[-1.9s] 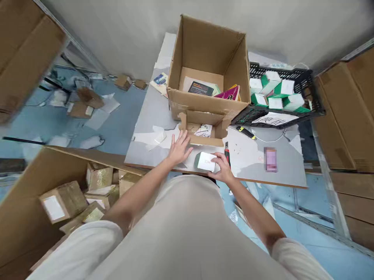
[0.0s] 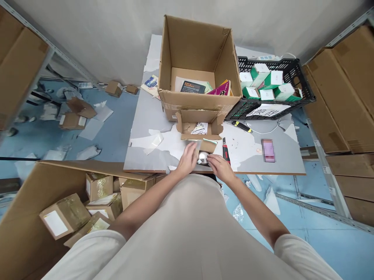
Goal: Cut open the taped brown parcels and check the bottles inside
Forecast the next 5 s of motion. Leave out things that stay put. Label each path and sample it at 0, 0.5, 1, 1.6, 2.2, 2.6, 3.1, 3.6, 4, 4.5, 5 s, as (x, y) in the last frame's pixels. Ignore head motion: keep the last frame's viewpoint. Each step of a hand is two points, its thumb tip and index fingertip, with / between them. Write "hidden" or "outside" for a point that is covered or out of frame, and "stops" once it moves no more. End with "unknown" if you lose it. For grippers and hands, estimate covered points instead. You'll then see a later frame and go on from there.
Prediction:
green and white bottle box: (204, 156) (204, 158) (203, 163) (205, 164) (201, 161) (204, 164) stops
light blue bottle: (203, 158) hidden hidden (207, 165) (212, 151) (212, 127) (213, 126) (213, 126) (215, 126) (213, 128) (222, 137)
left hand: (196, 155)/(198, 144) (204, 169)/(207, 148) (206, 172)/(206, 153) (206, 173)/(208, 158) (204, 171)/(203, 150) (207, 157)/(195, 136) (195, 144)/(204, 145) (209, 154)/(198, 139) (198, 146)/(202, 140) (194, 147)/(204, 145) (206, 180)/(204, 153)
right hand: (211, 163)/(205, 161) (209, 163)/(202, 158) (205, 168)/(203, 163) (212, 169)/(206, 166) (224, 151)/(223, 144) (225, 111)/(227, 103) (230, 101)/(226, 100) (231, 103)/(228, 100) (228, 106)/(226, 100) (229, 108)/(225, 101) (236, 139)/(237, 119)

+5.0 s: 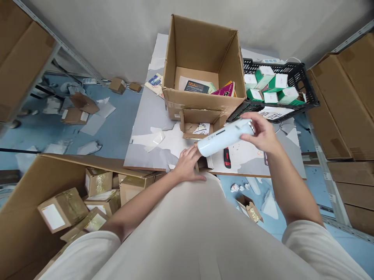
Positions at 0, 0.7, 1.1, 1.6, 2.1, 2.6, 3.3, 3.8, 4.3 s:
green and white bottle box: (203, 163) (199, 162) (201, 161) (201, 161) (205, 159) (202, 157) (205, 156) (303, 33) (266, 38)
light blue bottle: (225, 137) (205, 163) hidden hidden hidden hidden hidden hidden hidden
open brown mailer box: (202, 124) (202, 124) (202, 124) (202, 124) (202, 124) (202, 124) (208, 121) (208, 116) (211, 113)
left hand: (206, 180)/(205, 152) (201, 173)/(200, 155) (201, 172)/(201, 154) (201, 171)/(197, 150) (201, 171)/(199, 160) (199, 166)/(196, 155) (190, 144)/(192, 132) (186, 140)/(192, 136) (186, 143)/(192, 139)
right hand: (239, 139)/(241, 119) (208, 170)/(203, 160) (201, 172)/(198, 159) (202, 175)/(198, 159) (214, 150)/(211, 141) (209, 164)/(204, 163) (208, 165)/(204, 161) (305, 40)/(321, 33) (264, 41)/(271, 33)

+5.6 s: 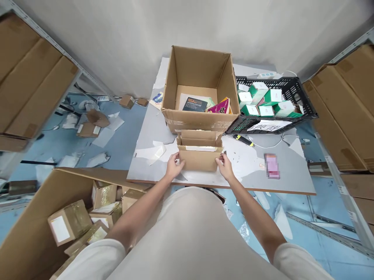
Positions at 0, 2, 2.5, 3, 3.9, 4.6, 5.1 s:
open brown mailer box: (200, 153) (206, 157) (260, 234) (241, 213) (264, 217) hidden hidden
crumpled white paper: (202, 142) (202, 142) (202, 142) (202, 142) (241, 217) hidden hidden
right hand: (215, 159)/(216, 154) (227, 173)/(221, 162) (272, 276)/(277, 266) (250, 209)/(256, 203) (243, 222)/(241, 223) (200, 152)/(199, 145) (113, 204)/(111, 199)

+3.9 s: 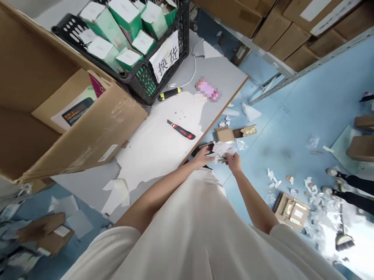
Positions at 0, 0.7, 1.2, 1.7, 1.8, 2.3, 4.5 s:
taped brown parcel with long white label: (157, 231) (157, 231) (157, 231) (163, 228) (161, 230) outside outside
left hand: (214, 158)/(209, 147) (123, 215)/(114, 215) unknown
right hand: (224, 153)/(225, 153) (139, 156)/(134, 150) (137, 260)/(133, 258) (145, 239)/(145, 228) (145, 243)/(144, 232) outside outside

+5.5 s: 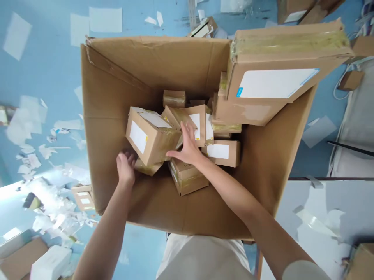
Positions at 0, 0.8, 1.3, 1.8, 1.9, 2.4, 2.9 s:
taped brown parcel with two labels: (152, 135) (152, 112) (159, 89) stops
left hand: (119, 154)/(126, 149) (138, 125)/(130, 115) (136, 95)/(126, 82) (130, 93)/(139, 93) (135, 106)/(137, 101) unknown
right hand: (167, 155)/(183, 123) (173, 126)/(188, 102) (182, 97)/(188, 85) (180, 109)/(184, 96) (184, 117)/(186, 104) (181, 177)/(196, 156) (202, 179)/(215, 167)

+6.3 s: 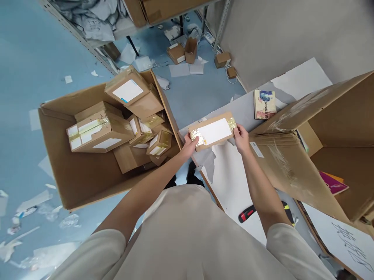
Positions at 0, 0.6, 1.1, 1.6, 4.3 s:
slim taped brown parcel: (213, 131) (213, 134) (219, 137) stops
small taped brown parcel: (159, 143) (159, 143) (155, 143) (156, 146) (192, 137)
left hand: (197, 136)/(190, 132) (197, 140)/(189, 135) (151, 155)/(149, 155) (148, 155)/(144, 153) (128, 145)/(134, 142)
right hand: (235, 128)/(232, 124) (233, 129)/(234, 125) (157, 146)/(158, 140) (157, 148)/(163, 138) (143, 139)/(149, 130)

